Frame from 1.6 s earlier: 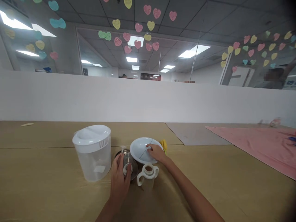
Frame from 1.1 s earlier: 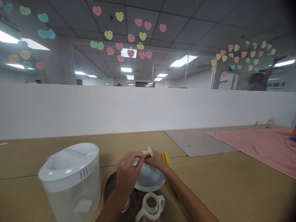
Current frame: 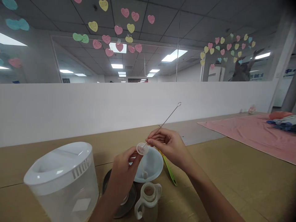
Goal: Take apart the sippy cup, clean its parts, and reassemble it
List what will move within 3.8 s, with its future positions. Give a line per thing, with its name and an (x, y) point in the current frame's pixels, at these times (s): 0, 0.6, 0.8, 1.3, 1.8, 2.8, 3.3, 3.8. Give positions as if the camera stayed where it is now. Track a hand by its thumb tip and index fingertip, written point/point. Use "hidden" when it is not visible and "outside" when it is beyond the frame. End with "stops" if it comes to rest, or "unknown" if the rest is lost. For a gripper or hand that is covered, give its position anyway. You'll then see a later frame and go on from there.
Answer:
thin wire straw brush: (164, 123) (165, 127) (167, 126) (162, 137) (156, 143) (158, 151) (177, 150) hidden
clear straw with round disc top: (141, 149) (139, 150) (141, 149) (143, 151) (145, 153) (152, 153) (159, 155) (141, 153)
left hand: (142, 153)/(145, 149) (139, 153)/(143, 148) (141, 151)/(144, 148) (142, 153)/(147, 150) (143, 155)/(150, 151) (148, 156)/(153, 155) (151, 161)/(156, 157) (137, 152)/(143, 153)
right hand: (148, 140)/(149, 140) (147, 142)/(147, 142) (149, 142)/(148, 142) (158, 130)/(152, 137) (151, 139)/(148, 157) (165, 145)/(158, 157) (213, 135)/(194, 147) (267, 115)/(238, 128)

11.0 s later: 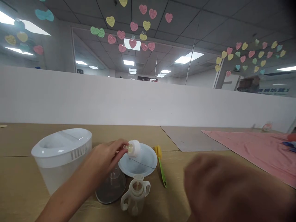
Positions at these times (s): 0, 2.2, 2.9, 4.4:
white screw collar ring: (135, 149) (139, 156) (139, 182) (136, 188)
clear silicone nipple: (130, 148) (138, 154) (141, 173) (139, 179)
left hand: (125, 149)/(126, 151) (139, 200)/(131, 173) (140, 201)/(134, 176) (140, 202)/(135, 179)
right hand: (178, 191)/(171, 176) (128, 164)/(133, 156) (136, 181)/(137, 178) (141, 188)/(132, 170)

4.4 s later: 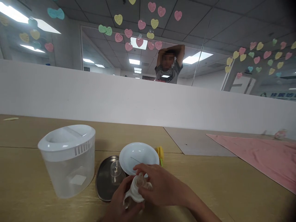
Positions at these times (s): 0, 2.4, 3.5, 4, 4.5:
clear dome cap: (116, 169) (111, 163) (136, 181) (138, 181) (140, 180)
left hand: (140, 202)/(136, 178) (117, 160)/(108, 150) (137, 199)/(131, 172) (138, 202)/(135, 175) (139, 199)/(136, 174)
right hand: (142, 188)/(134, 170) (132, 172)/(136, 161) (139, 195)/(133, 179) (139, 192)/(135, 175) (139, 183)/(136, 169)

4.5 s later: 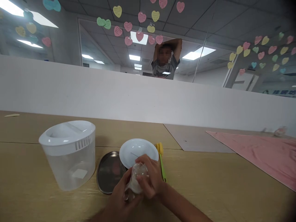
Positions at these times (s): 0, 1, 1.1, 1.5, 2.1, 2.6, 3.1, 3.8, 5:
white screw collar ring: hidden (139, 186) (140, 186) (140, 183) (140, 181) (137, 182) (138, 182) (144, 170) (161, 136)
clear silicone nipple: hidden hidden hidden (141, 175) (141, 173) (140, 175) (141, 174) (146, 164) (166, 135)
clear dome cap: (140, 173) (140, 171) (141, 171) (141, 162) (139, 161) (136, 156) stops
two-handled sippy cup body: (133, 192) (136, 194) (137, 193) (138, 192) (139, 191) (137, 192) (137, 192) (138, 188) (138, 188)
left hand: (139, 192)/(136, 169) (138, 196)/(136, 169) (139, 196)/(136, 169) (139, 194)/(135, 169) (140, 195)/(137, 170) (140, 194)/(135, 167) (139, 195)/(135, 168) (141, 193)/(135, 166) (140, 146)/(141, 149)
right hand: (138, 176)/(136, 163) (134, 179)/(138, 169) (135, 179)/(137, 169) (141, 171)/(140, 154) (139, 165)/(139, 159) (134, 187)/(139, 176) (142, 190)/(133, 173) (150, 160)/(142, 162) (169, 132)/(168, 129)

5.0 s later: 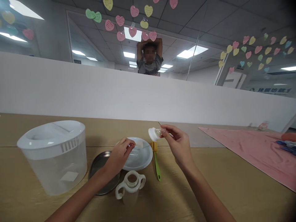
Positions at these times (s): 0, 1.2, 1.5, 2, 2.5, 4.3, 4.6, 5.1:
translucent pitcher with white lid: (55, 157) (55, 157) (55, 157) (55, 157) (55, 157) (79, 145) (79, 147) (77, 149)
white screw collar ring: (153, 134) (137, 152) (134, 152) (137, 155) (131, 158) (130, 161) stops
clear silicone nipple: (159, 133) (140, 151) (140, 150) (145, 152) (140, 157) (138, 161) stops
left hand: (133, 145)/(135, 148) (142, 159)/(144, 147) (139, 159)/(141, 153) (140, 164)/(146, 151) (132, 159)/(130, 153) (87, 118)/(77, 127) (102, 123)/(90, 128) (101, 122)/(88, 129)
right hand: (161, 130)/(161, 127) (139, 146)/(141, 147) (137, 149)/(136, 150) (144, 145)/(143, 148) (139, 162)/(139, 155) (142, 149)/(140, 151) stops

